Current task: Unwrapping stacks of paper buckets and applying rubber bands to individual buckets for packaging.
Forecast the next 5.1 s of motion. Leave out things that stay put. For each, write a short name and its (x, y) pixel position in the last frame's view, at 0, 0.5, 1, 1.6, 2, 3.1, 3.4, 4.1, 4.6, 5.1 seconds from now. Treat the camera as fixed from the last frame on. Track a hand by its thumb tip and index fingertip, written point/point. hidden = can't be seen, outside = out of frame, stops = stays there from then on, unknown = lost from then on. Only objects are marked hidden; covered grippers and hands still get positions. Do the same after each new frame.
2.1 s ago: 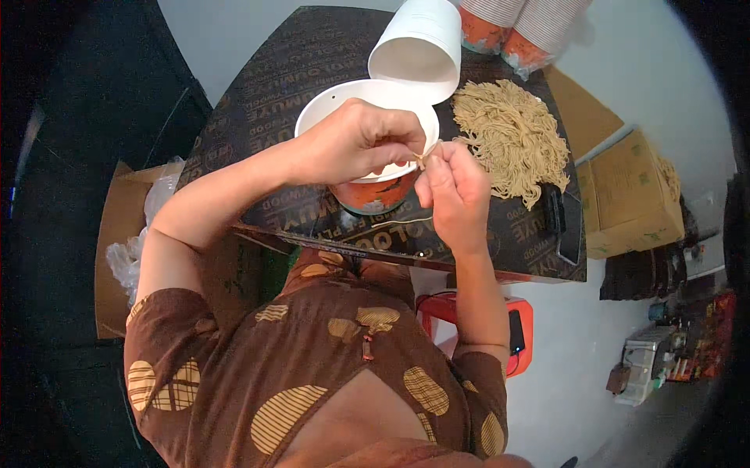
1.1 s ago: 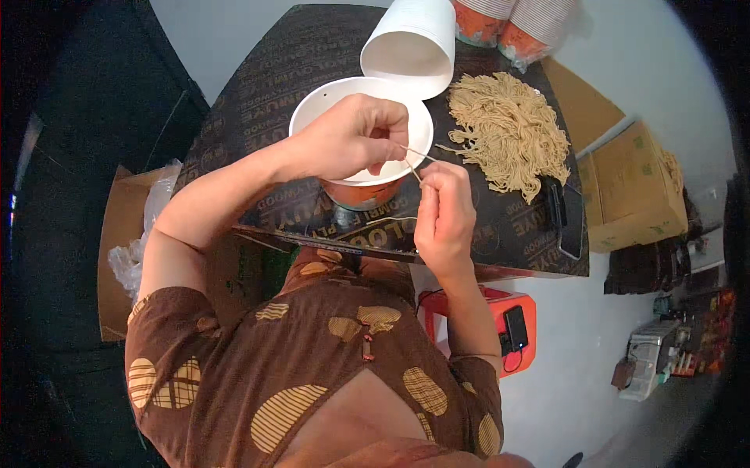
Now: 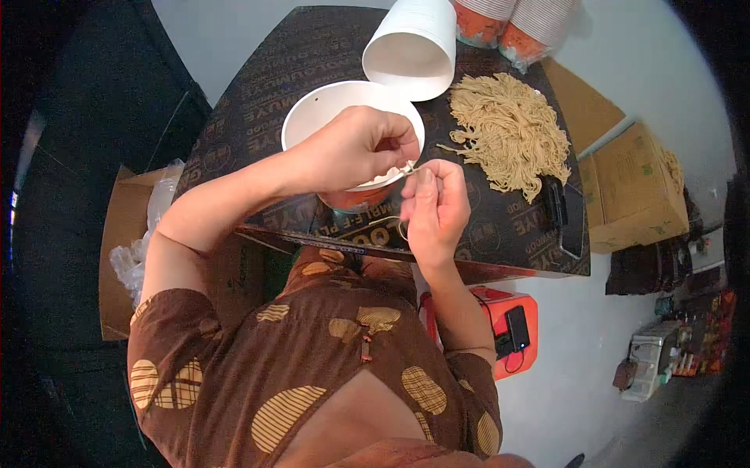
orange printed paper bucket: (354, 145) (353, 144) (351, 142) (348, 142) (347, 143) (347, 143) (344, 143) (355, 146) (297, 129) (335, 128)
tan string: (405, 193) (406, 178) (409, 173) (410, 165) (405, 170) (398, 179) (394, 177) (418, 186) (418, 145) (398, 152)
left hand: (401, 164)/(407, 158) (392, 168)/(412, 148) (397, 164)/(412, 147) (404, 161)/(414, 148) (401, 160)/(415, 143) (390, 166)/(397, 152) (386, 175)/(386, 161) (305, 102)/(333, 95) (312, 143)/(292, 132) (348, 171)/(344, 151)
right hand: (419, 173)/(416, 172) (413, 167)/(422, 166) (413, 172)/(421, 171) (409, 169)/(421, 162) (404, 175)/(412, 169) (405, 176)/(401, 178) (405, 171)/(398, 175) (429, 187)/(427, 194) (474, 200)/(465, 207) (469, 205)/(454, 211)

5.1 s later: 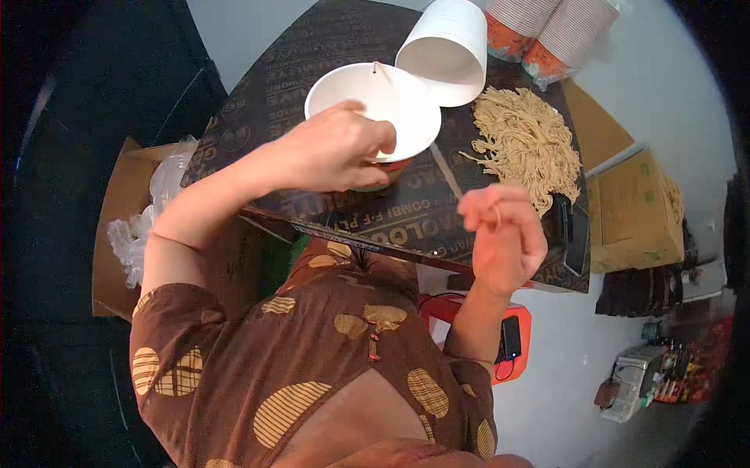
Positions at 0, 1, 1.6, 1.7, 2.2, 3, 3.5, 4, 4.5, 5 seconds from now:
orange printed paper bucket: (373, 124) (380, 128) (383, 130) (380, 131) (370, 131) (366, 130) (360, 130) (371, 136) (377, 140) (382, 137)
tan string: (439, 158) (439, 145) (443, 144) (441, 144) (435, 134) (427, 130) (426, 128) (430, 141) (408, 146) (416, 145)
left hand: (378, 169)/(377, 148) (397, 215)/(403, 196) (362, 179)/(371, 148) (357, 173)/(360, 155) (356, 170)/(352, 166) (372, 152)/(394, 140) (388, 152)/(378, 156) (404, 156)/(399, 167) (412, 183)/(408, 180) (415, 181)/(412, 175)
right hand: (502, 218)/(486, 222) (429, 203)/(436, 196) (427, 199)/(432, 197) (426, 200)/(430, 200) (411, 190)/(415, 191) (403, 176)/(409, 176) (418, 180)/(424, 175) (418, 177)/(428, 175) (418, 153)/(424, 141) (438, 174)/(440, 159)

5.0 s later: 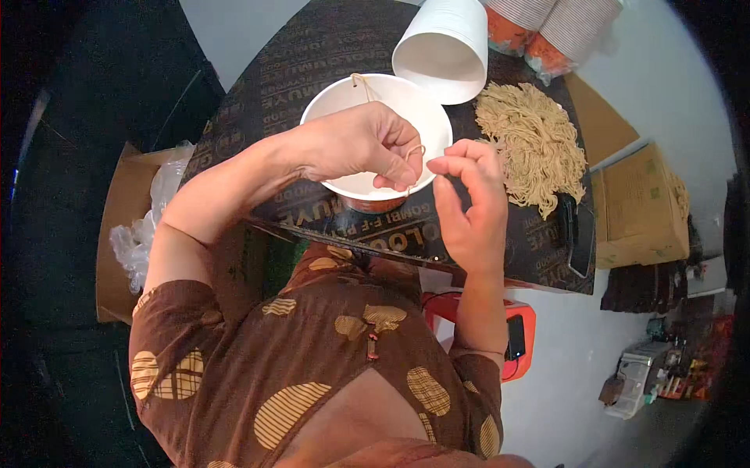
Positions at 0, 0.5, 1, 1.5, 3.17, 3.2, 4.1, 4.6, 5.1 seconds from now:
tan string: (412, 150) (416, 148) (416, 149) (413, 163) (375, 122) (375, 122) (401, 162) (414, 142) (413, 164)
left hand: (412, 189)/(410, 182) (416, 184)/(408, 175) (416, 181)/(412, 176) (407, 189)/(411, 177) (408, 185)/(427, 169) (408, 184)/(426, 169) (397, 153)/(385, 156) (417, 142)/(408, 148) (409, 165)/(410, 159)
right hand: (437, 180)/(439, 164) (425, 181)/(432, 174) (423, 190)/(427, 181) (430, 182)/(432, 176) (416, 185)/(417, 176) (415, 185)/(417, 176) (427, 193)/(429, 189) (421, 190)/(422, 186) (413, 179)/(420, 170)

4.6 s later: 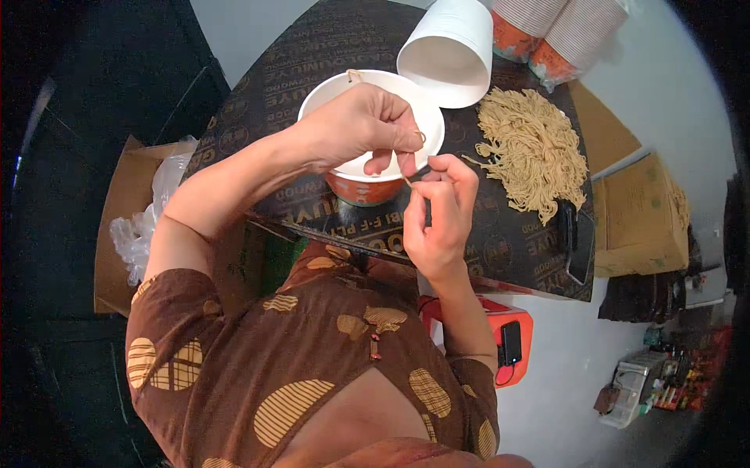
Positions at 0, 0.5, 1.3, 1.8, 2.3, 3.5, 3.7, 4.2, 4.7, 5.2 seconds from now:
orange printed paper bucket: (370, 138) (367, 135) (343, 131) (349, 138) (355, 140) (372, 133) (371, 132) (374, 132) (373, 130) (378, 139)
tan string: (415, 143) (413, 165) (395, 159) (388, 165) (398, 166) (399, 175) (402, 173) (422, 151) (434, 143) (425, 141)
left hand: (418, 143)/(408, 149) (409, 166)/(410, 159) (389, 159)/(412, 131) (383, 157)/(399, 130) (383, 184)/(379, 180) (395, 164)/(396, 154) (392, 175)/(392, 168) (388, 171)/(383, 168) (377, 163)/(371, 161) (332, 88)/(316, 98)
right hand: (420, 191)/(421, 187) (412, 180)/(419, 171) (403, 179)/(410, 173) (403, 181)/(408, 175) (411, 179)/(417, 173) (412, 183)/(413, 181) (413, 181)/(411, 180) (449, 175)/(447, 163) (459, 173)/(460, 154) (473, 202)/(472, 192)

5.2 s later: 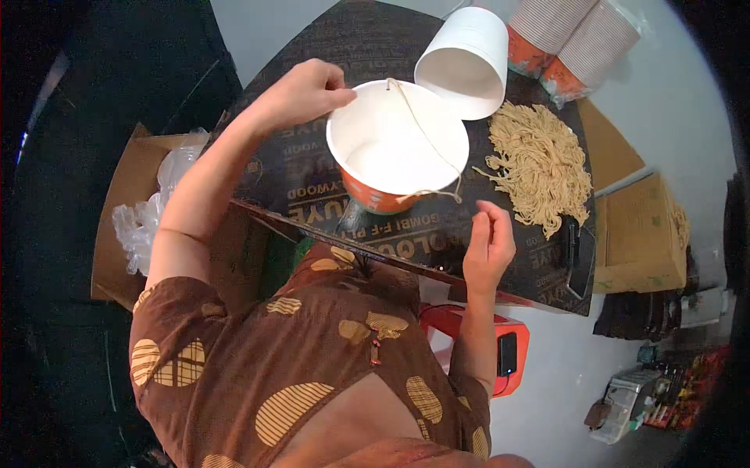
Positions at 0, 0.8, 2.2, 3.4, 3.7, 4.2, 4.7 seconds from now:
orange printed paper bucket: (395, 147) (305, 66) stops
tan string: (439, 152) hidden hidden (351, 91) stops
orange printed paper bucket: hidden hidden (462, 85) (403, 136) (398, 133) stops
left hand: (350, 92)/(334, 101) (334, 110)/(342, 87) (440, 57)/(453, 48) (375, 188)/(373, 168) (398, 223)/(393, 178) (392, 209)/(382, 182) (388, 204)/(379, 183)
right hand: (482, 215)/(481, 205) (493, 231)/(485, 227) (478, 223)/(471, 220) (483, 179)/(486, 180) (502, 196)/(501, 196) (527, 197)/(524, 203) (544, 207)/(543, 206)

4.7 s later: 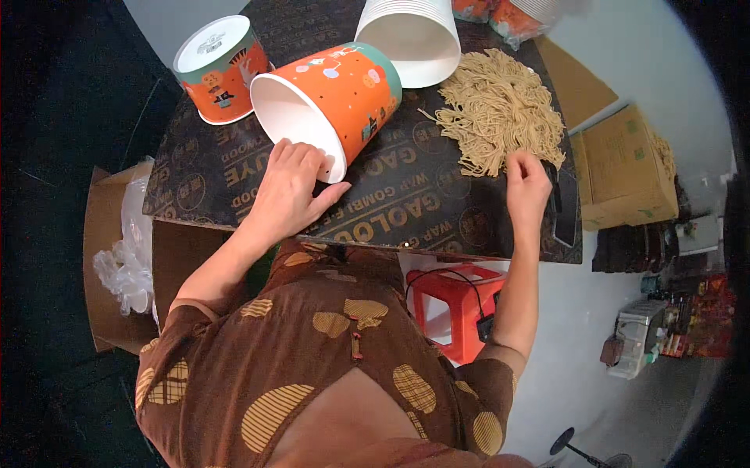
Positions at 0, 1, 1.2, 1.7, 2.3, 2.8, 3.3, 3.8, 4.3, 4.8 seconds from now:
orange printed paper bucket: (328, 108) (326, 108) (326, 110) (327, 89) (335, 85) (369, 116) (380, 137) (335, 139) (337, 142) (368, 117)
tan string: hidden hidden (424, 164) (436, 202) (415, 181) (394, 169) (390, 186) (385, 204) (417, 205) (399, 169)
left hand: (338, 186)/(322, 167) (346, 187)/(331, 167) (353, 185)/(328, 162) (353, 151)/(335, 134) (326, 134)/(321, 146) (306, 126)/(319, 127) (303, 144)/(315, 134) (266, 154)/(285, 129) (275, 128)/(295, 117) (311, 153)/(331, 130)
right hand: (513, 156)/(512, 155) (478, 138)/(480, 138) (423, 171)/(423, 170) (373, 221)/(373, 219) (415, 187)/(416, 182) (399, 176)/(402, 174) (428, 181)/(428, 179) (389, 206)/(388, 207) (374, 228)/(375, 226) (404, 172)/(406, 173)

